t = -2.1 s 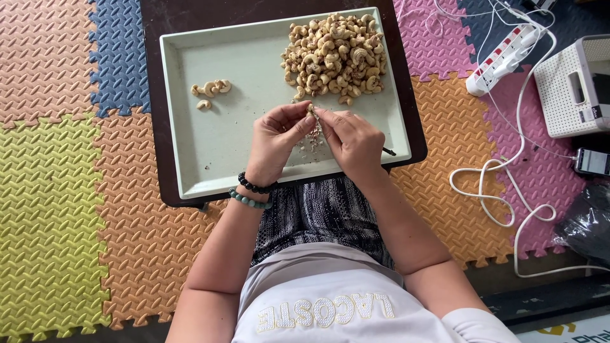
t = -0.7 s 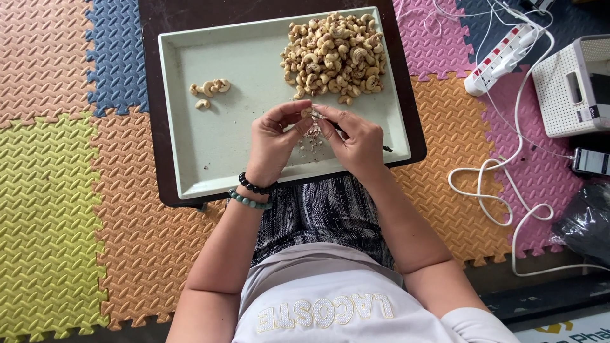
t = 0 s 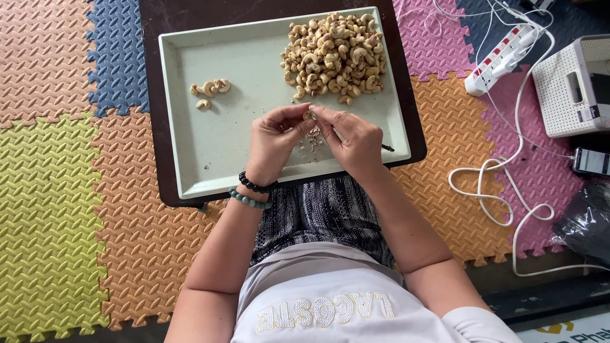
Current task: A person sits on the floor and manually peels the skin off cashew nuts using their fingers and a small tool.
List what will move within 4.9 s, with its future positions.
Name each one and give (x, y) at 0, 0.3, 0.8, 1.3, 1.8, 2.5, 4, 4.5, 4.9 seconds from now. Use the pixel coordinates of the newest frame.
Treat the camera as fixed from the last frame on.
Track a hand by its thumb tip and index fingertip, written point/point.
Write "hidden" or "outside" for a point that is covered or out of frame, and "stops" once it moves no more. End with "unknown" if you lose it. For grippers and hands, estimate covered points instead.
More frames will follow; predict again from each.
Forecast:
left hand: (318, 123)/(311, 104) (315, 119)/(310, 106) (313, 120)/(307, 100) (312, 119)/(311, 105) (306, 114)/(309, 102) (308, 114)/(308, 104) (310, 119)/(309, 103) (306, 114)/(307, 97) (304, 113)/(305, 97)
right hand: (319, 120)/(313, 112) (321, 120)/(313, 109) (317, 120)/(318, 112) (321, 119)/(317, 108) (325, 117)/(320, 108) (323, 120)/(315, 111) (319, 117)/(316, 103) (316, 116)/(314, 102) (316, 117)/(315, 98)

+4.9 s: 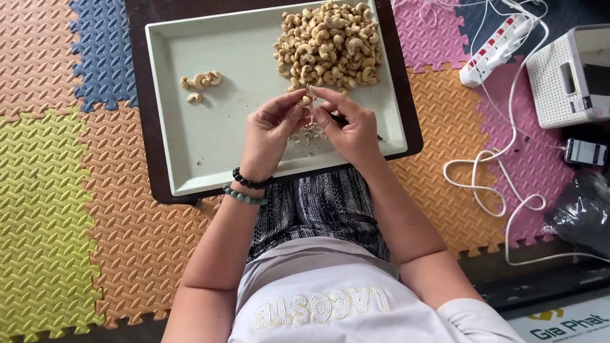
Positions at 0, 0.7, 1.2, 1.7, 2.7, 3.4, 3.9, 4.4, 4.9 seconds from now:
thin black peeling knife: (345, 121) (343, 123) (346, 124) (345, 123) (372, 103) (350, 111) (343, 118) stops
cashew nut: (306, 99) (300, 102) (302, 102) (302, 100) (220, 86) (224, 97) stops
left hand: (300, 107)/(300, 90) (306, 110)/(298, 92) (305, 109)/(299, 94) (305, 108)/(298, 94) (226, 90)/(226, 76) (302, 97)/(298, 82) (301, 107)/(295, 83) (297, 107)/(292, 85) (297, 106)/(295, 88)
right hand: (311, 111)/(310, 92) (310, 112)/(308, 97) (310, 111)/(303, 106) (313, 109)/(307, 98) (337, 81)/(344, 46) (306, 110)/(320, 70) (308, 108)/(303, 98) (309, 108)/(303, 99) (316, 105)/(308, 98)

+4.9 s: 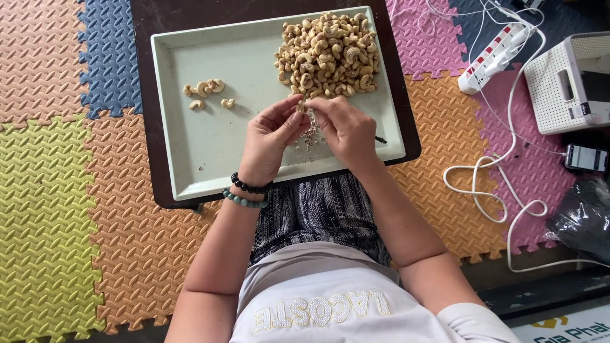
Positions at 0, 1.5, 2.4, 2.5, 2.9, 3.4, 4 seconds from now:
thin black peeling knife: (346, 125) (346, 127) (365, 111) (364, 112) (367, 114) (357, 113) (342, 128)
cashew nut: (301, 106) (302, 109) (229, 91) (227, 93) (219, 100) stops
left hand: (299, 113)/(297, 96) (312, 119)/(301, 101) (241, 99)/(226, 88) (233, 96)/(212, 86) (294, 110)/(289, 93) (304, 112)/(305, 98) (299, 113)/(298, 96)
right hand: (317, 112)/(310, 105) (316, 113)/(308, 107) (334, 95)/(332, 67) (330, 100)/(325, 68) (336, 103)/(331, 72) (316, 107)/(319, 74) (308, 116)/(305, 99)

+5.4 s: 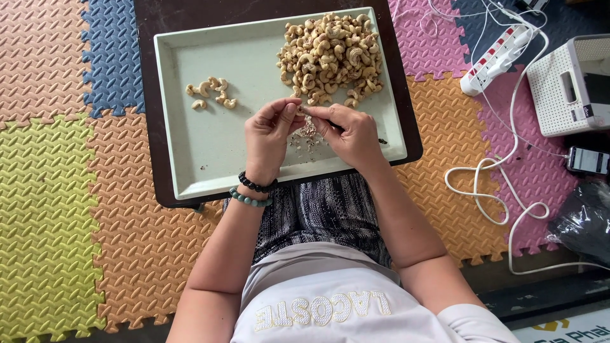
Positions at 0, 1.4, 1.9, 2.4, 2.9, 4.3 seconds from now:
thin black peeling knife: (344, 129) (344, 130) (346, 127) (345, 126) (347, 126) (364, 111)
cashew nut: (299, 111) (300, 113) (295, 113) (303, 108) (304, 109) (226, 97)
left hand: (291, 106)/(297, 101) (293, 106)/(302, 101) (289, 104)/(296, 96) (301, 114)/(300, 94) (301, 115)/(300, 93) (231, 100)/(223, 83)
right hand: (311, 117)/(305, 113) (311, 117)/(306, 113) (313, 112)/(312, 100) (314, 115)/(310, 107) (312, 118)/(311, 104) (332, 106)/(330, 75)

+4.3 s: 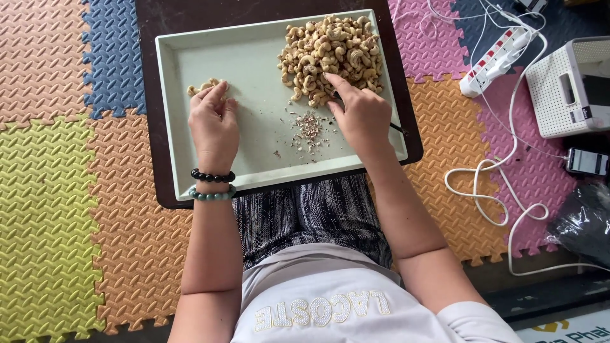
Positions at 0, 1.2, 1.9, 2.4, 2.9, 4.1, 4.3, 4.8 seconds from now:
thin black peeling knife: (364, 111) (339, 132) (342, 132) (340, 134) (340, 133) (341, 132) (344, 133) (340, 134)
cashew nut: (227, 96) (245, 84) stops
left hand: (231, 99)/(223, 82) (299, 123)/(295, 101) (296, 125)/(291, 108) (297, 126)/(291, 110) (298, 125)/(292, 109) (296, 123)/(295, 109) (299, 123)/(297, 111) (286, 116)/(290, 107)
right hand: (333, 106)/(331, 75) (306, 121)/(300, 109) (306, 123)/(297, 116) (305, 123)/(299, 117) (306, 121)/(300, 115) (307, 122)/(301, 113) stops

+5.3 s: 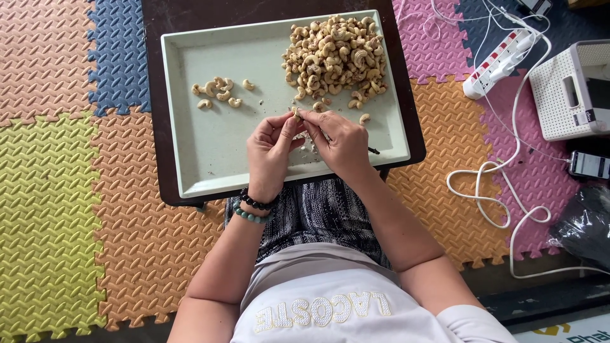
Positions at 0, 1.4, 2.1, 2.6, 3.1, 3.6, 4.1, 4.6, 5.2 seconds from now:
thin black peeling knife: (339, 136) (378, 122) (376, 120) (357, 128) (353, 131) stops
cashew nut: (295, 112) (292, 112) (224, 109) stops
cashew nut: hidden hidden (337, 109) (309, 102) (317, 106) (313, 113) stops
left hand: (291, 121)/(294, 116) (286, 117)/(291, 114) (296, 126)/(290, 103) (303, 106)/(300, 94) (315, 114)/(315, 93) (310, 120)/(310, 102) (307, 122)/(307, 108) (309, 119)/(307, 104) (312, 121)/(307, 108)
right hand: (305, 122)/(299, 117) (348, 99)/(344, 82) (345, 110)/(350, 81) (331, 108)/(323, 92) (323, 116)/(325, 109) (320, 122)/(319, 115) (318, 123)/(315, 109) (321, 119)/(317, 105) (322, 121)/(317, 111)

